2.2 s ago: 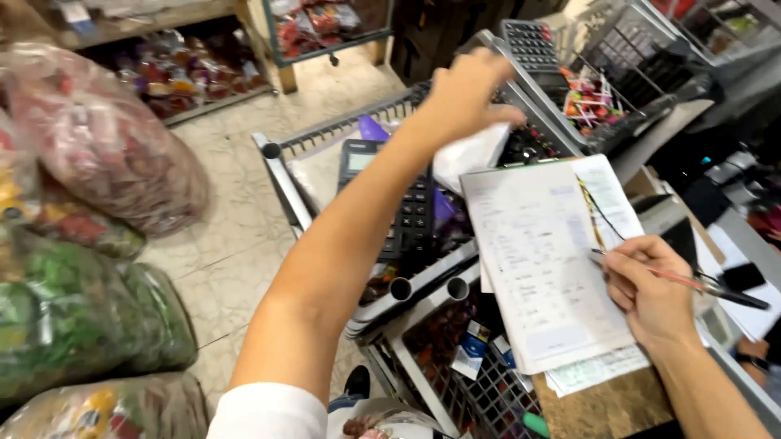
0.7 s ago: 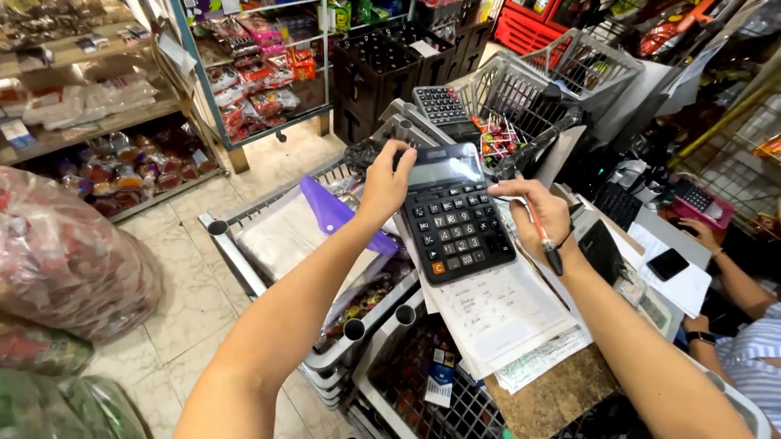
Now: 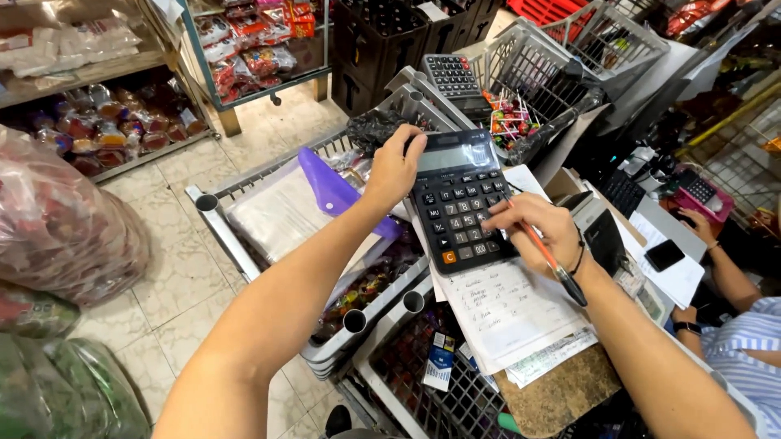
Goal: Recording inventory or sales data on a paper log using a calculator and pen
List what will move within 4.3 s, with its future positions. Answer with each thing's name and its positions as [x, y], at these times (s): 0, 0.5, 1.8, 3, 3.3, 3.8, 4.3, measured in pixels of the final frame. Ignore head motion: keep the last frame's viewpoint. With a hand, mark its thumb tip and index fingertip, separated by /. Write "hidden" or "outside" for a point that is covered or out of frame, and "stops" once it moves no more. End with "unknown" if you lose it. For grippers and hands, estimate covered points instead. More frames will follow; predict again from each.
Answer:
large black calculator with orange key: [461, 201] [462, 200] [466, 201] [457, 181] stops
orange pen with black cap: [544, 254] [545, 272] [573, 255] [586, 262] stops
left hand: [425, 136]/[426, 137] [426, 137]/[428, 137] [428, 135]/[429, 135] [410, 120]/[413, 125] stops
right hand: [507, 223]/[493, 232] [503, 251]/[487, 258] [520, 233]/[506, 229] [531, 246]/[543, 254] [534, 245]/[547, 253] stops

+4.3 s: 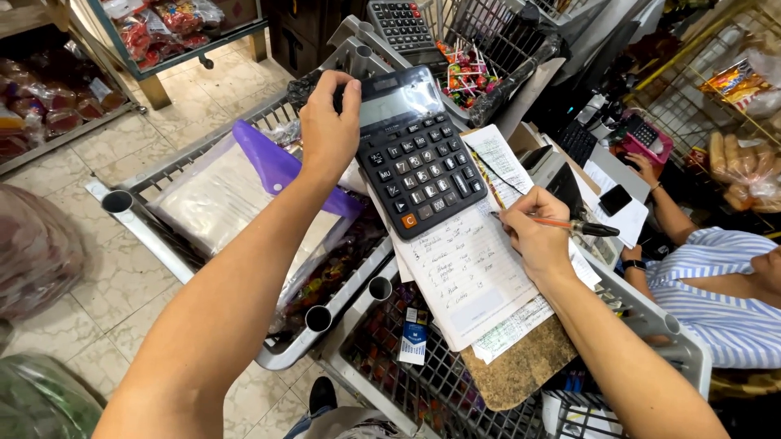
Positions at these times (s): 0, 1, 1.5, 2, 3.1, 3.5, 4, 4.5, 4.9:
orange pen with black cap: [558, 223] [565, 221] [559, 226] [562, 225] [564, 226] [569, 227] [555, 217] [442, 214] [502, 222]
right hand: [500, 211]/[519, 220] [506, 210]/[525, 217] [499, 216]/[516, 224] [503, 217]/[523, 224] [507, 214]/[526, 222] [510, 220]/[529, 225] [504, 191]/[506, 187] [385, 195]/[378, 169] [472, 193]/[455, 197]

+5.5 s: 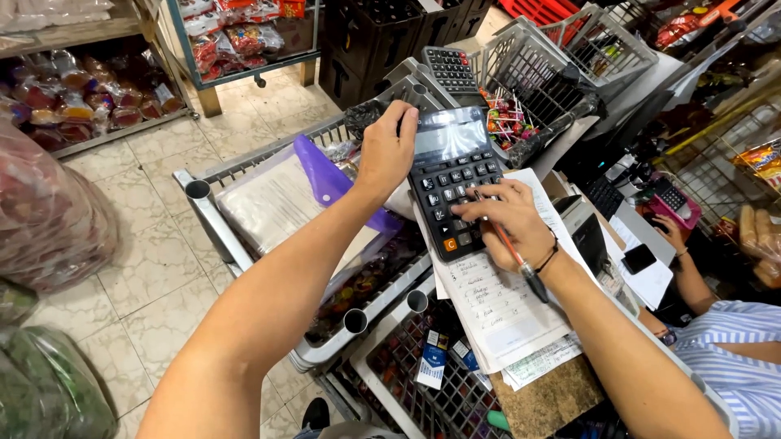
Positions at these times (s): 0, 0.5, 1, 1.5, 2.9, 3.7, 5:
orange pen with black cap: [514, 254] [539, 271] [544, 239] [535, 251] [602, 277] stops
right hand: [484, 224]/[464, 222] [502, 245]/[483, 252] [528, 210]/[507, 203] [512, 222]/[493, 216] [542, 260]/[554, 266] stops

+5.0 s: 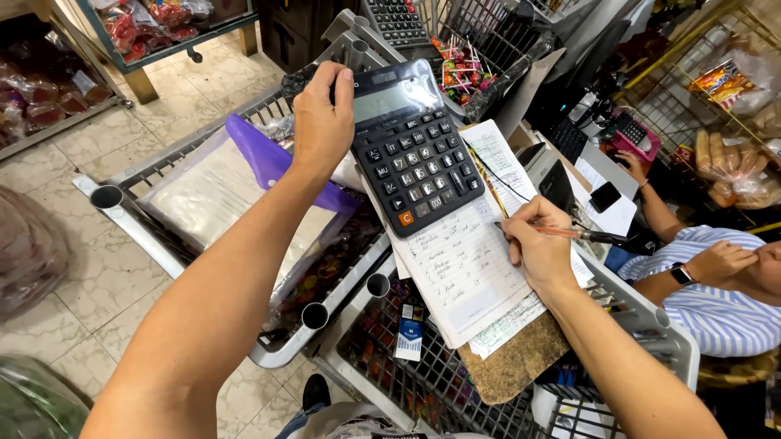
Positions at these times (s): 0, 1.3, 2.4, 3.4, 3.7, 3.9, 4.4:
orange pen with black cap: [566, 232] [566, 241] [570, 245] [456, 202] [512, 195] [497, 223] [501, 233]
right hand: [502, 221]/[517, 229] [506, 222]/[518, 226] [512, 235]/[525, 238] [398, 187]/[383, 174] [474, 167]/[458, 161] [460, 194]/[447, 195] [471, 209]/[452, 206]

